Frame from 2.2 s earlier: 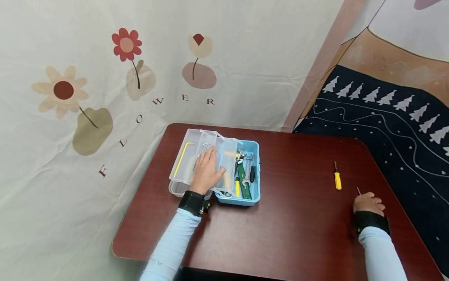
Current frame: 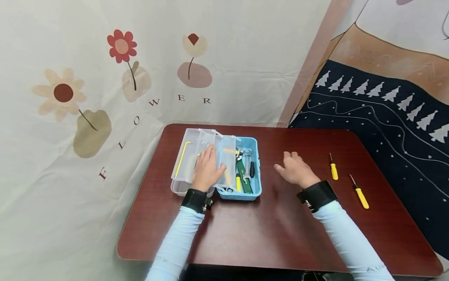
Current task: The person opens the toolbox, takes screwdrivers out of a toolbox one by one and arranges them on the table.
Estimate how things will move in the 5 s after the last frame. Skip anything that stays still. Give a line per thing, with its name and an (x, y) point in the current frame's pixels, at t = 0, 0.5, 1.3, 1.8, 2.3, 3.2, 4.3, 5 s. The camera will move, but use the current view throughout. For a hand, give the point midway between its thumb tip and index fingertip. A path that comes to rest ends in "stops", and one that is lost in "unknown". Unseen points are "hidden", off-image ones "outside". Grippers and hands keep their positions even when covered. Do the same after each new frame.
small black screwdriver: hidden hidden hidden hidden hidden (319, 163) (336, 179) (337, 182)
right hand: (283, 159) (249, 160) (239, 162) (240, 157) (248, 149) (320, 171) (345, 190) (335, 183)

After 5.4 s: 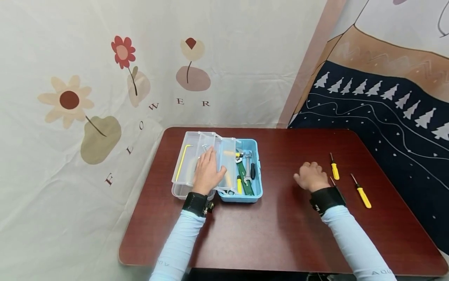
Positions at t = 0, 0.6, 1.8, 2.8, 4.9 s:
right hand: (304, 172) (257, 154) (238, 157) (244, 153) (364, 196)

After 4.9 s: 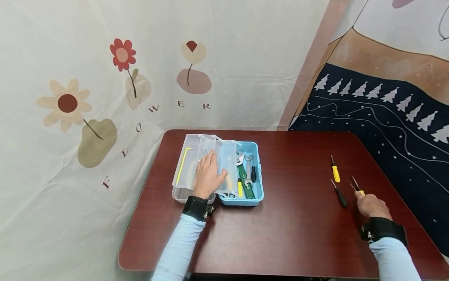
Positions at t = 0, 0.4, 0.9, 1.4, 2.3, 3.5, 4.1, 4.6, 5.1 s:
yellow-handled screwdriver: hidden (353, 194) (352, 195) (348, 202) stops
right hand: (365, 199) (366, 202) (366, 203) (364, 202) (311, 175) (246, 162) (249, 167) (249, 166) (254, 158)

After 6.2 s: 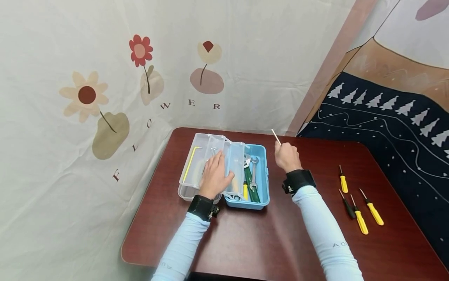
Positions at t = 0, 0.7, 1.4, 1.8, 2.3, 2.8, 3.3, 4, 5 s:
long black screwdriver: (279, 141) (318, 154) (368, 190) (368, 212) (366, 216) hidden hidden (367, 224) (367, 224)
right hand: (280, 150) (320, 164) (372, 202) (377, 224) (374, 228) (371, 219) (326, 190) (256, 178) (242, 187)

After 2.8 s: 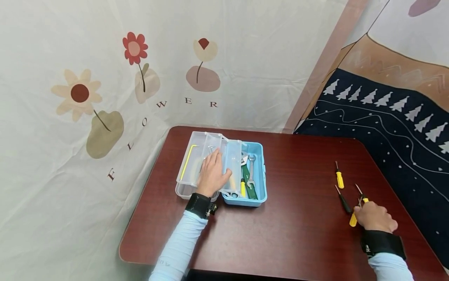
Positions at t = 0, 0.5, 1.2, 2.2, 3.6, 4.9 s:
thick yellow-handled screwdriver: (243, 186) (243, 186) (243, 186) (241, 190) hidden (323, 151)
right hand: (366, 214) (322, 186) (253, 175) (239, 184) (250, 159) (328, 163)

